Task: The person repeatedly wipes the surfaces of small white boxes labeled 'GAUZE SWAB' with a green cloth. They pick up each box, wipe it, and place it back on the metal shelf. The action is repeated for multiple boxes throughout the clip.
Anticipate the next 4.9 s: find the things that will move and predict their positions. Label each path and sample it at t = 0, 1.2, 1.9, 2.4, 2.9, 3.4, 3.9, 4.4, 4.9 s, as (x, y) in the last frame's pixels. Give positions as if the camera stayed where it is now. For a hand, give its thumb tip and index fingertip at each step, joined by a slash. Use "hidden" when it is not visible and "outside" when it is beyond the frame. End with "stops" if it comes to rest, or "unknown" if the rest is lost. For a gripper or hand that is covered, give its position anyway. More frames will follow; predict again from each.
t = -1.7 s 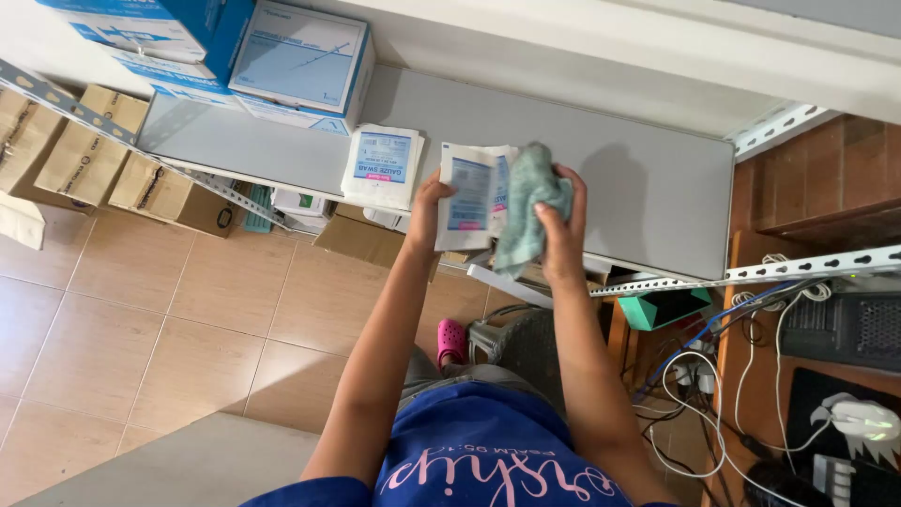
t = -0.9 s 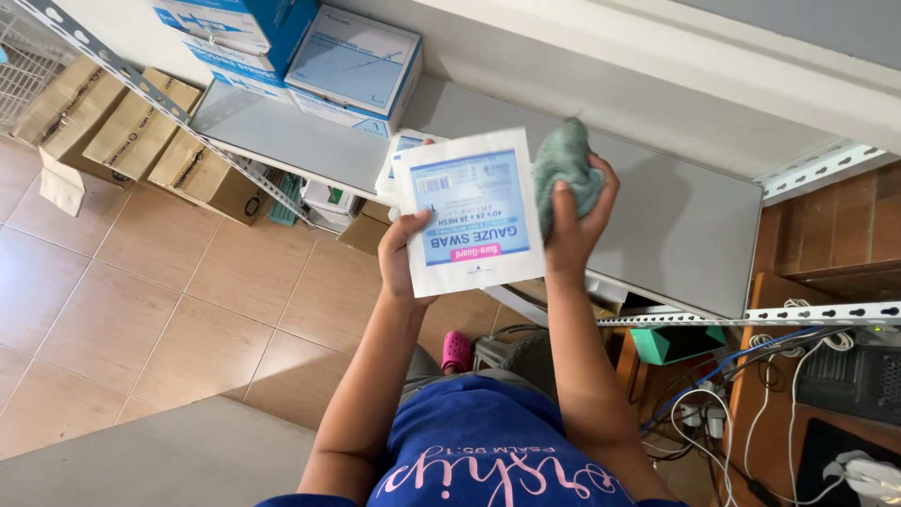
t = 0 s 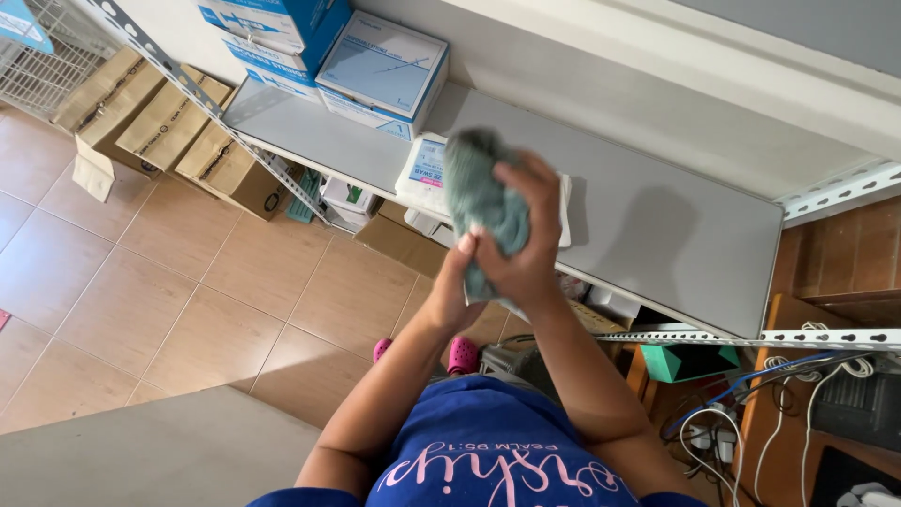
green cloth: (483, 204) (458, 230) (468, 251) (446, 224) (434, 214) (493, 239) (599, 263) (585, 245) (582, 221)
white gauze swab packet: (465, 246) (458, 198) (385, 166) (438, 158) (434, 154) (442, 153) stops
white gauze swab packet: (537, 205) (537, 205) (537, 205) (537, 205) (537, 205) (537, 205) (524, 200) stops
left hand: (464, 230)/(505, 238) (447, 236)/(499, 216) (372, 192)/(359, 179) (415, 160)/(408, 145) (413, 158)/(399, 145) (464, 181)/(458, 161) (516, 202)/(489, 197) (504, 200)/(487, 202) (502, 190)/(489, 179)
right hand: (471, 227)/(496, 168) (443, 255)/(464, 203) (456, 237)/(459, 202) (436, 209)/(447, 182) (424, 196)/(444, 179) (488, 224)/(489, 185) (620, 248)/(620, 220) (604, 229)/(608, 208) (604, 207)/(615, 194)

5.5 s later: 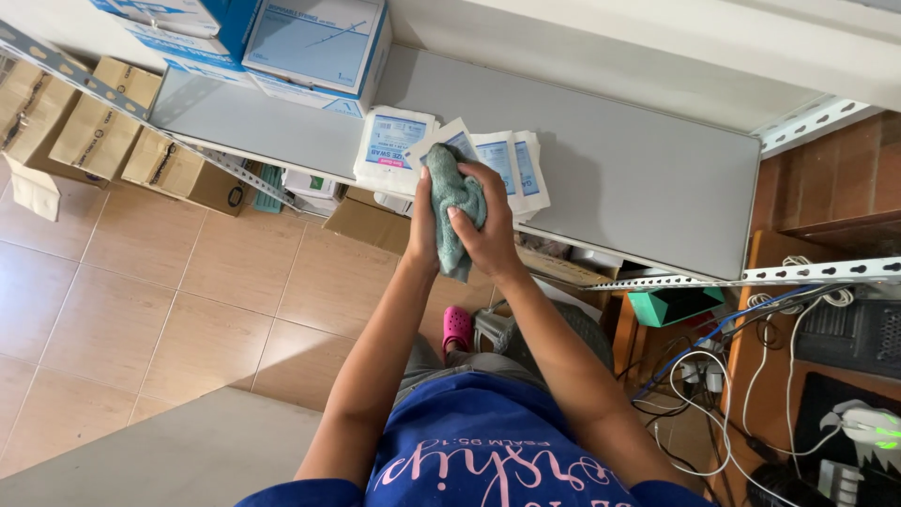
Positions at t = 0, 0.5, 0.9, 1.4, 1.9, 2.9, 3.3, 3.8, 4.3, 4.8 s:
green cloth: (453, 204) (543, 159) (469, 177) (465, 157) (519, 166) (453, 152) (439, 212) (397, 209) (396, 208) (508, 213)
white gauze swab packet: (445, 152) (463, 186) (441, 193) (442, 190) (442, 174) (415, 223) (344, 162) (376, 129) (378, 127) (372, 148)
white gauze swab packet: (493, 165) (493, 165) (493, 165) (493, 165) (493, 165) (493, 165) (493, 165) (493, 165) (493, 165) (471, 170)
left hand: (418, 160)/(447, 166) (425, 194)/(428, 186) (428, 186)/(463, 158) (455, 197)/(445, 164) (483, 199)/(383, 145) (440, 230)/(436, 198) (343, 177)/(336, 176) (377, 148)/(350, 125) (376, 147)/(349, 132) (463, 179)/(435, 171)
right hand: (449, 206)/(459, 166) (521, 149)/(551, 115) (466, 187)/(491, 139) (456, 175)/(476, 121) (498, 160)/(535, 133) (451, 167)/(475, 117) (426, 208)/(432, 154) (387, 194)/(392, 163) (385, 194)/(394, 160) (510, 197)/(515, 161)

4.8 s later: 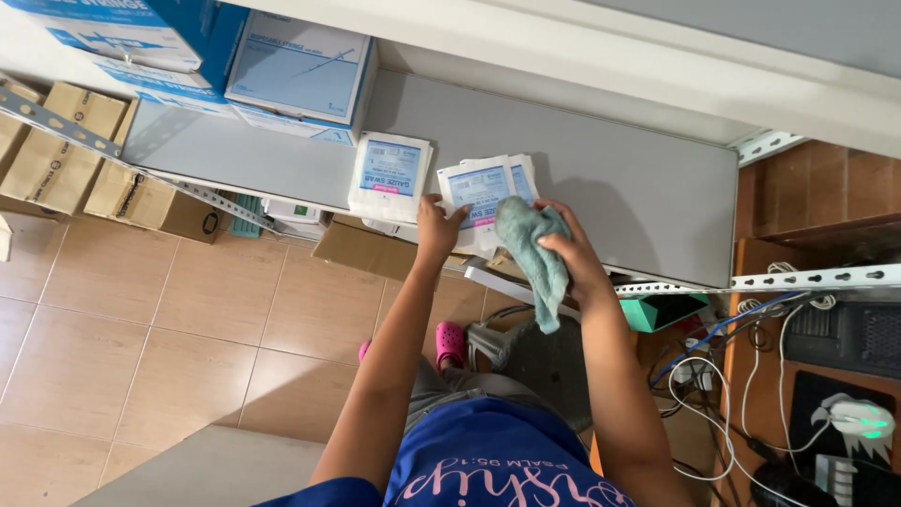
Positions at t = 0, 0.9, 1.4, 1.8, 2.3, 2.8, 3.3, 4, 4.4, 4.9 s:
green cloth: (532, 251) (511, 188) (516, 231) (457, 273) (551, 186) (443, 300) (440, 289) (506, 220) (442, 273) (422, 234)
white gauze swab packet: (479, 199) (487, 262) (486, 245) (459, 211) (479, 227) (410, 231) (454, 208) (421, 220) (401, 183) (398, 168)
left hand: (470, 208)/(441, 200) (462, 251)/(460, 229) (461, 241)/(455, 193) (402, 235)/(444, 216) (464, 244)/(395, 196) (433, 250)/(422, 218) (342, 249)/(422, 210) (386, 271)/(375, 222) (375, 209)/(355, 185) (382, 190)/(361, 172)
right hand: (535, 236)/(535, 198) (505, 200)/(518, 157) (533, 236)/(550, 177) (448, 301)/(457, 245) (558, 189)/(559, 165) (443, 343)/(453, 285) (447, 330)/(436, 285) (495, 216)/(508, 175) (438, 263)/(417, 215) (415, 221)/(420, 186)

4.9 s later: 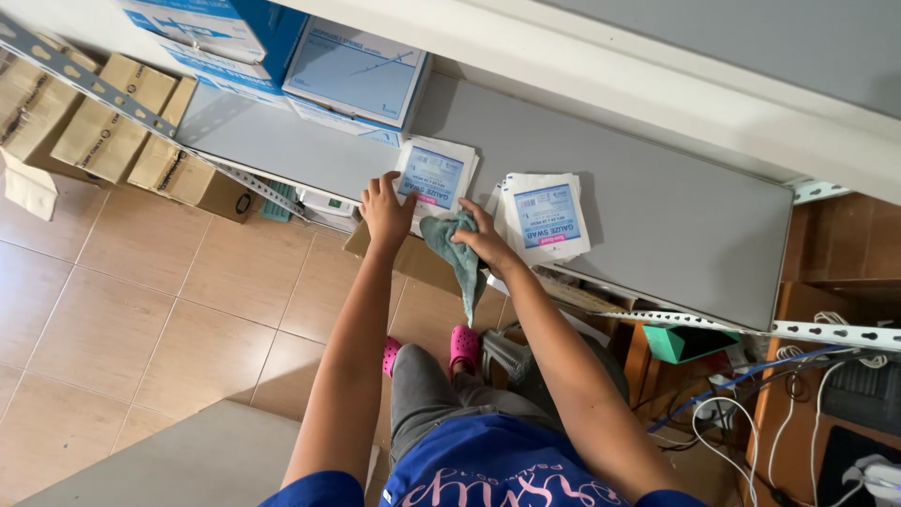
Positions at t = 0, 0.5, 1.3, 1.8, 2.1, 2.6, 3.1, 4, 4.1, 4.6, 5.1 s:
green cloth: (453, 248) (443, 248) (435, 262) (534, 288) (619, 299) (618, 269) (550, 235) (518, 347) (520, 328) (628, 196) (527, 309)
white gauze swab packet: (548, 218) (548, 218) (548, 218) (542, 209) (534, 209) (516, 215) (509, 293) (515, 226) (530, 226) (528, 242) (491, 236)
left hand: (415, 197)/(397, 177) (431, 183)/(402, 151) (456, 158)/(453, 136) (526, 204)/(501, 175) (520, 210)/(498, 206) (511, 212)/(504, 214) (491, 252)/(533, 237) (476, 262)/(528, 242) (477, 264)/(529, 246) (494, 298)/(468, 221) (484, 291)/(502, 207)
right hand: (447, 234)/(456, 198) (434, 237)/(438, 196) (414, 248)/(418, 207) (529, 281)/(513, 234) (617, 286)/(622, 239) (625, 256)/(641, 216) (532, 254)/(558, 215) (508, 378)/(527, 318) (508, 347)/(529, 292) (631, 214)/(621, 195) (525, 329)/(544, 253)

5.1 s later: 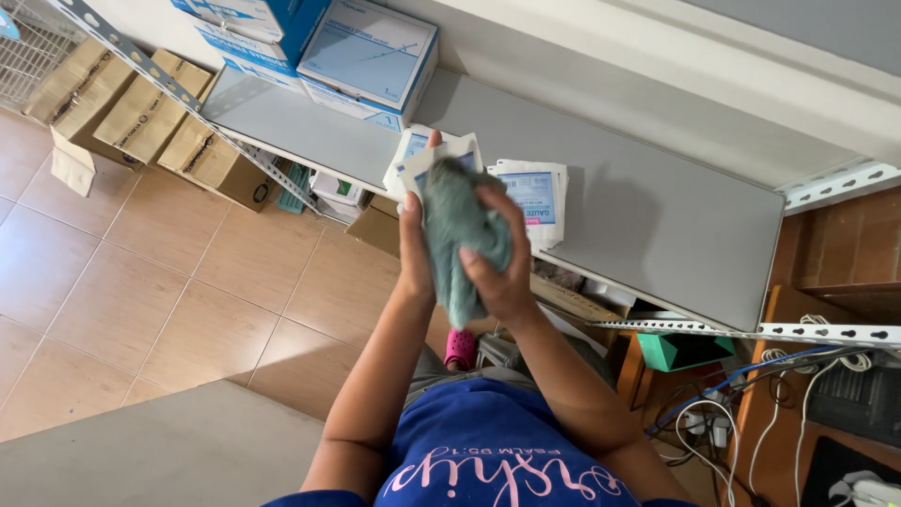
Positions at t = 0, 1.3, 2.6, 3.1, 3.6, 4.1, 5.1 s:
green cloth: (462, 232) (440, 240) (528, 245) (550, 216) (529, 168) (519, 211) (565, 187)
white gauze swab packet: (439, 172) (428, 157) stops
white gauze swab packet: (531, 200) (531, 200) (519, 185) (505, 189) (497, 246) (486, 206) (490, 202)
left hand: (409, 193)/(441, 134) (417, 146)/(406, 139) (503, 185)/(475, 176) (502, 192)/(505, 175) (482, 233)/(480, 218) (481, 205)/(481, 163) (462, 212)/(414, 160)
right hand: (458, 249)/(481, 184) (430, 218)/(440, 187) (524, 222)/(530, 189) (550, 203)/(580, 176) (521, 181)/(547, 145) (522, 213)/(550, 169) (583, 171)/(554, 155)

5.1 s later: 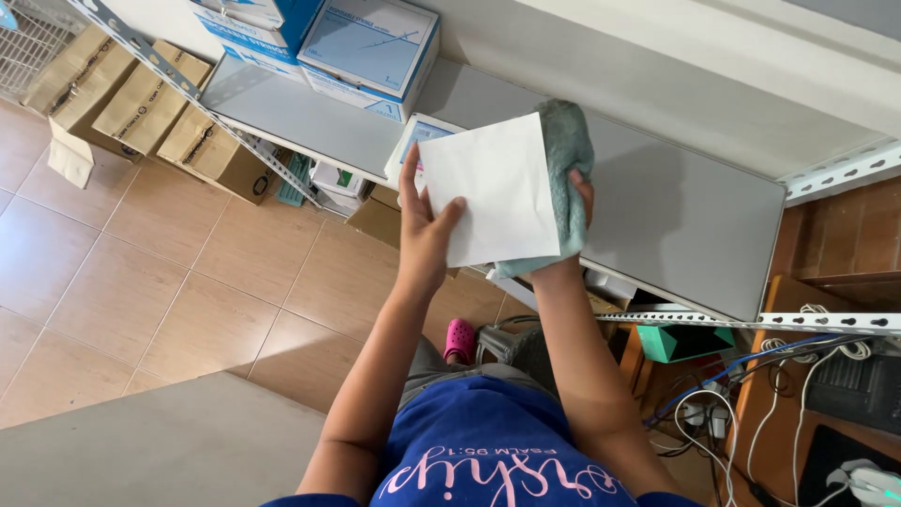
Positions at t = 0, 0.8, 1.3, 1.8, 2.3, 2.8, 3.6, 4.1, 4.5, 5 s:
green cloth: (565, 176) (458, 174) (543, 196) (458, 236) (439, 211) (432, 208) (574, 240) (510, 187) (583, 146) (500, 196)
white gauze swab packet: (489, 192) (459, 244) (448, 206) (408, 132) (426, 136) (428, 137) (432, 143) stops
white gauze swab packet: (522, 172) (522, 172) (522, 172) (522, 172) (522, 172) (522, 172) (522, 175) (499, 149) (511, 198) (482, 149)
left hand: (459, 202)/(410, 149) (404, 177)/(479, 179) (418, 206)/(401, 166) (386, 126)/(383, 108) (410, 130)/(405, 107) (414, 133)/(399, 102) (507, 182)/(484, 171) (509, 177)/(503, 154) (473, 206)/(475, 189) (453, 176)/(499, 168)
right hand: (582, 160)/(554, 143) (448, 214)/(460, 163) (542, 184)/(570, 158) (460, 225)/(439, 189) (428, 201)/(431, 176) (425, 202)/(429, 171) (578, 219)/(587, 191) (496, 197)/(508, 154) (567, 159)/(594, 135) (483, 214)/(519, 156)

